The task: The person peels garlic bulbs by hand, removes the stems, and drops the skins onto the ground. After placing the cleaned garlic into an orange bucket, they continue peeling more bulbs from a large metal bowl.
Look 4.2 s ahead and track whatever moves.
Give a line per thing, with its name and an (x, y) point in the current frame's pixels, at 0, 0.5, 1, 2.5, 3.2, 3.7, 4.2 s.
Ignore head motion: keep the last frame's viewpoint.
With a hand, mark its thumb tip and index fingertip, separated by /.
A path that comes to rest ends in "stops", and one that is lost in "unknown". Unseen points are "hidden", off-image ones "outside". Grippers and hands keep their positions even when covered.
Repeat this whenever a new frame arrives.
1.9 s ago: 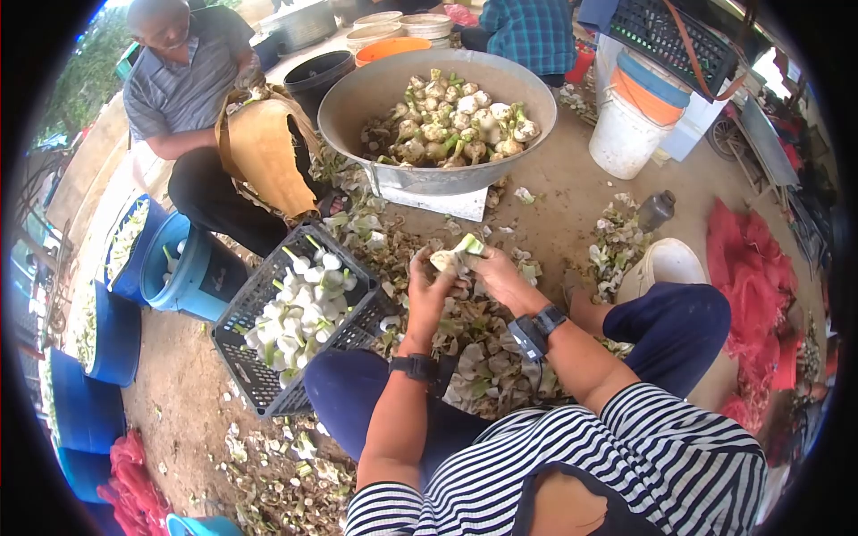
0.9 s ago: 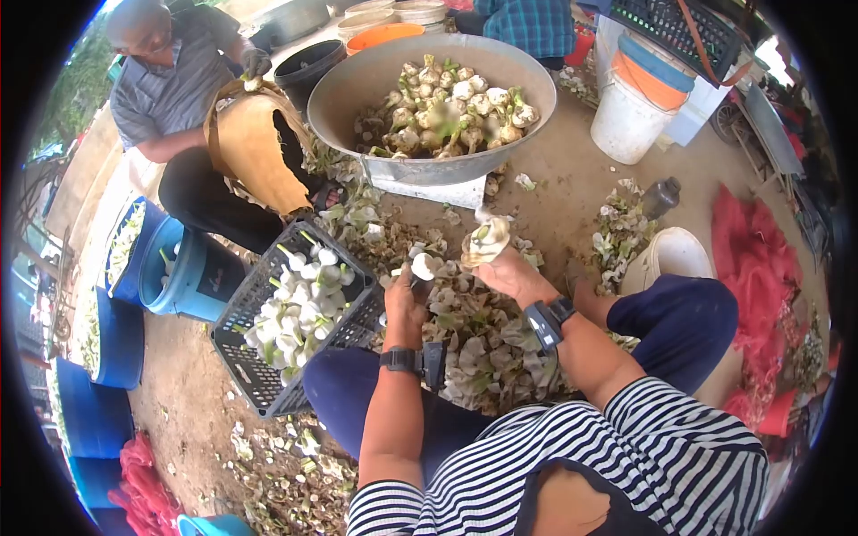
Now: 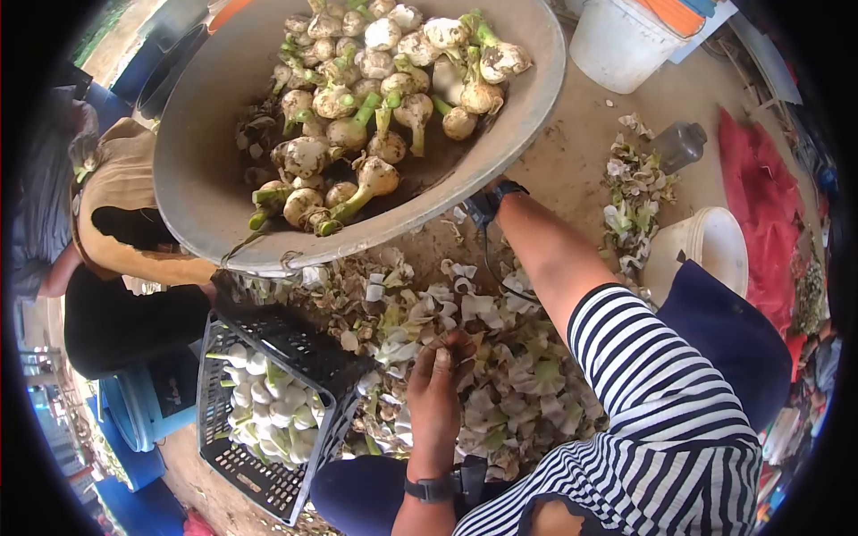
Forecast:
garlic bulb with green stem: hidden (465, 202) (467, 204) (419, 426) (415, 420) (381, 394) (431, 428)
left hand: (441, 350)/(453, 334) (423, 362)/(431, 346) (455, 362)/(460, 345) (402, 437)/(396, 395) (404, 422)/(399, 409) (361, 395)/(367, 382) (382, 398)/(413, 395)
right hand: (455, 166)/(458, 158) (484, 225)/(479, 220) (465, 197)/(476, 192) (442, 408)/(426, 393) (435, 394)/(439, 371) (466, 422)/(443, 414) (502, 237)/(506, 232)

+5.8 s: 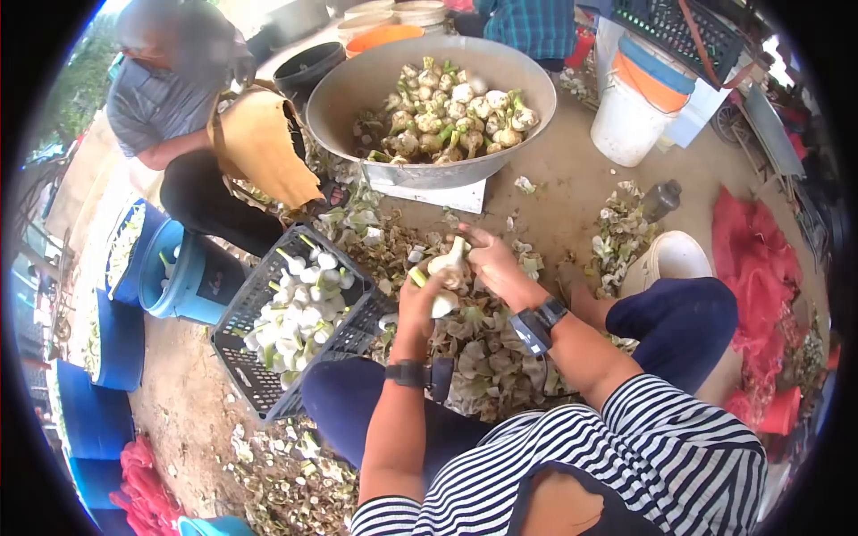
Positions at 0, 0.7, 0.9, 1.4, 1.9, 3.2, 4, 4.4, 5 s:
garlic bulb with green stem: (441, 304) (431, 314) (427, 316) (427, 307) (419, 304) (421, 303) (399, 277) (425, 279) (484, 239)
large garlic bulb with pale stem: (448, 268) (430, 269) (430, 272) (451, 282) (425, 269) (437, 274) (383, 237) (404, 255) (468, 218)
left hand: (440, 272)/(438, 259) (423, 279)/(426, 264) (403, 270)/(419, 267) (426, 276)/(429, 271) (403, 270)/(418, 265) (414, 272)/(416, 266) (355, 248)/(382, 230) (384, 256)/(399, 246) (441, 218)/(466, 214)
right hand: (466, 258)/(457, 227) (455, 261)/(446, 252) (450, 266)/(443, 260) (476, 266)/(469, 261) (496, 241)/(490, 233) (461, 274)/(455, 272) (630, 268)/(610, 241) (632, 249)/(623, 236) (653, 219)/(643, 221)

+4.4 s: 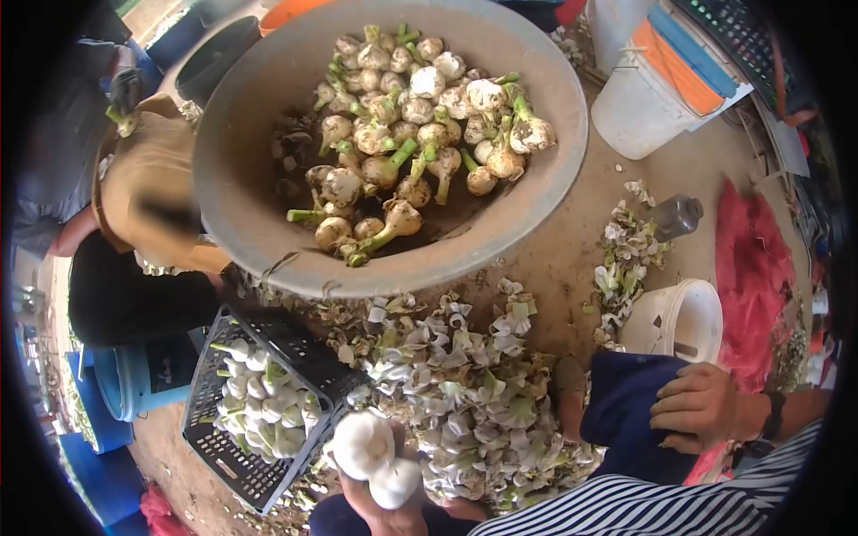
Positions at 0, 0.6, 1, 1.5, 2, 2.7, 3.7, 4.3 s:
orange plastic bucket: (291, 12) (291, 12) (291, 12) (291, 12) (291, 12) outside (129, 34) outside
garlic bulb with green stem: (395, 482) (474, 450) hidden hidden outside (659, 298) hidden hidden
large garlic bulb with pale stem: (362, 444) (449, 398) hidden (118, 435) (331, 505) (477, 281) hidden hidden
left hand: (336, 452)/(352, 424) (407, 409)/(445, 382) unknown
right hand: (665, 435)/(661, 422) (705, 423)/(692, 418) (715, 419)/(694, 405) (625, 54)/(612, 68) outside outside unknown

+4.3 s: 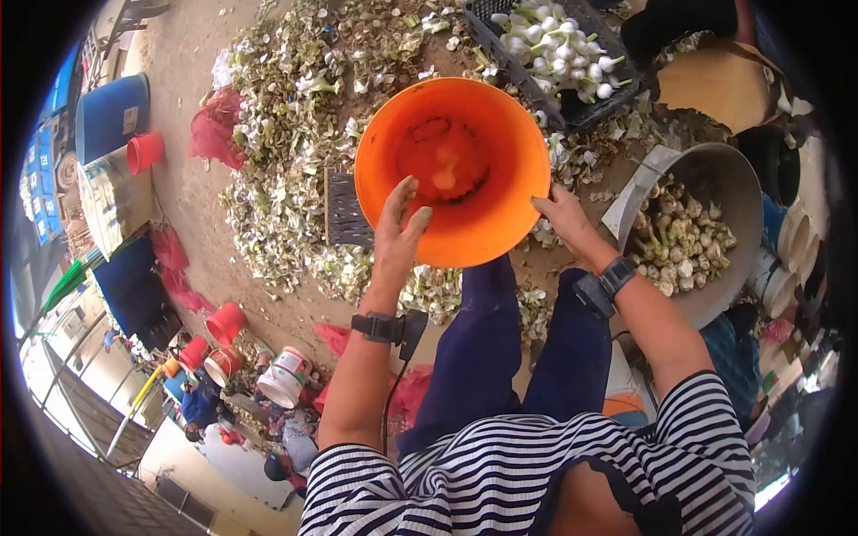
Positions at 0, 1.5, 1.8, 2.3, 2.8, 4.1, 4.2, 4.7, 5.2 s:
orange plastic bucket: (452, 172) (417, 115) (417, 115) (417, 115) (417, 115) (487, 123) (477, 113) (470, 116) (470, 116)
white plastic bucket: hidden (511, 300) (515, 315) (523, 324) (523, 324) hidden hidden hidden hidden
small wooden folding stool: (346, 208) (379, 236) (471, 282) (511, 267) (494, 285) hidden hidden hidden hidden
garlic bulb with long stem: (639, 219) (639, 219) (639, 219) (639, 219) (639, 219) (639, 219) (639, 219) (644, 276) (646, 311)
left hand: (429, 211)/(407, 181) (418, 272)/(425, 266) (451, 270)/(452, 264) (518, 206)/(516, 203) (457, 233)/(455, 230) (521, 209)/(520, 205) (514, 191)/(513, 186) (616, 288)/(651, 282) (636, 340)/(654, 326)
right hand: (533, 199)/(531, 192) (489, 327)/(488, 323) (506, 340)/(501, 335) (528, 258)/(531, 247) (506, 299)/(511, 296) (658, 252)/(659, 252) (657, 247)/(656, 248) (657, 302)/(668, 291) (653, 333)/(662, 327)

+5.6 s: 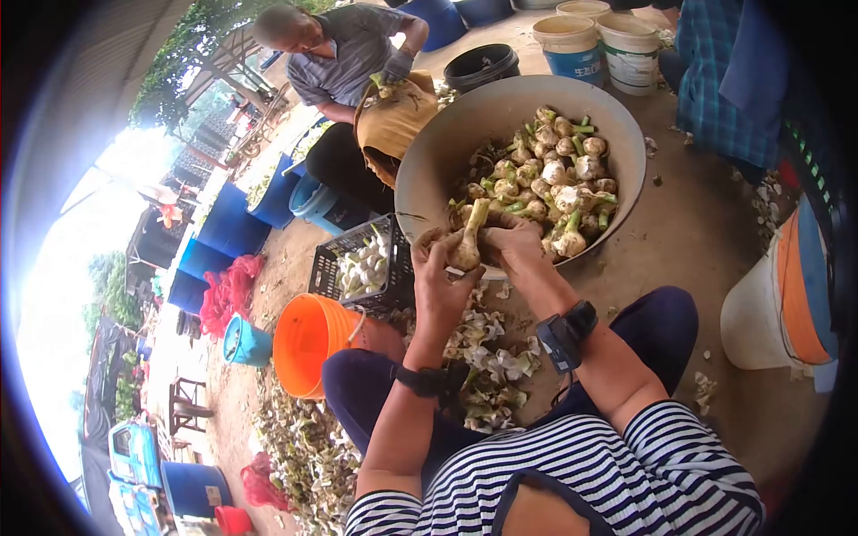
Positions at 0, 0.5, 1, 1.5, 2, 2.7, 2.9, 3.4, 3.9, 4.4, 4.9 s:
garlic bulb with long stem: (463, 251) (452, 265) (434, 275) (416, 273) (407, 264) hidden hidden hidden hidden hidden hidden
large garlic bulb with green stem: hidden hidden hidden hidden hidden (462, 236) (456, 234) (414, 268) (403, 274) (405, 281) (411, 288)
left hand: (473, 268)/(454, 234) (444, 275)/(442, 253) (430, 286)/(421, 271) (389, 271)/(405, 270) (375, 264)/(387, 262) (390, 251)/(402, 246) (390, 252)/(401, 246) (423, 283)/(400, 254) (384, 270)/(398, 260) (385, 273)/(414, 274) (391, 278)/(400, 273)
right hand: (480, 230)/(473, 213) (466, 252)/(458, 247) (443, 278)/(449, 266) (420, 284)/(412, 273) (393, 274)/(393, 252) (471, 238)/(476, 232) (467, 228)/(473, 220) (425, 252)/(415, 243) (421, 263)/(417, 250) (413, 273)/(413, 263) (424, 268)/(427, 266)

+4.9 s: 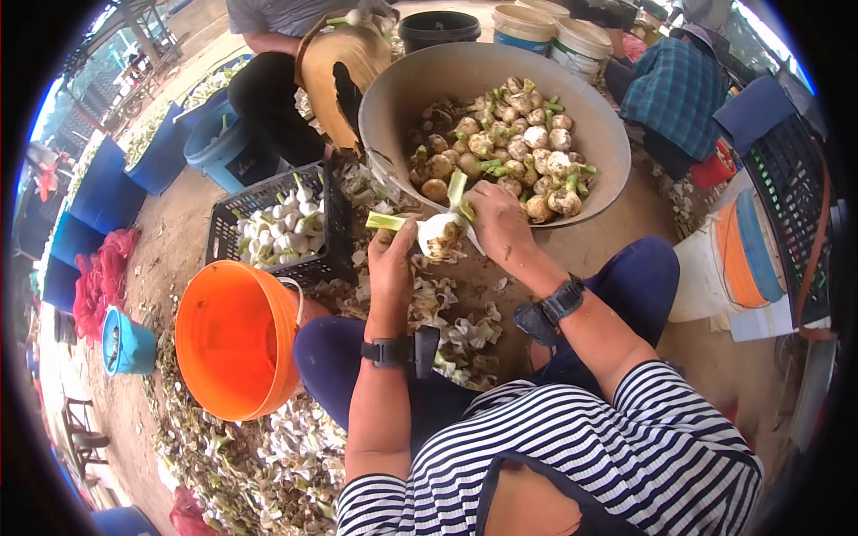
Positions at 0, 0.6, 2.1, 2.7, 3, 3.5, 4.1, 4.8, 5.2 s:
large garlic bulb with green stem: (440, 236) (405, 216) (408, 235) (409, 246) (407, 244) (379, 244) (246, 317) hidden hidden
dirty garlic bulb with stem: hidden hidden hidden hidden hidden hidden hidden (469, 164) (433, 217)
left hand: (411, 222)/(417, 216) (384, 218)/(382, 210) (385, 213)/(385, 214) (403, 222)/(387, 233) (374, 216)/(380, 223) (357, 224)/(377, 219) (263, 261)/(267, 241) (412, 207)/(394, 189) (443, 227)/(417, 198)
right hand: (464, 208)/(464, 206) (449, 241)/(444, 227) (438, 229)/(436, 220) (435, 245)/(440, 242) (445, 232)/(442, 223) (449, 287)/(452, 266) (475, 177)/(458, 164) (471, 146)/(461, 127) (448, 194)/(436, 173)

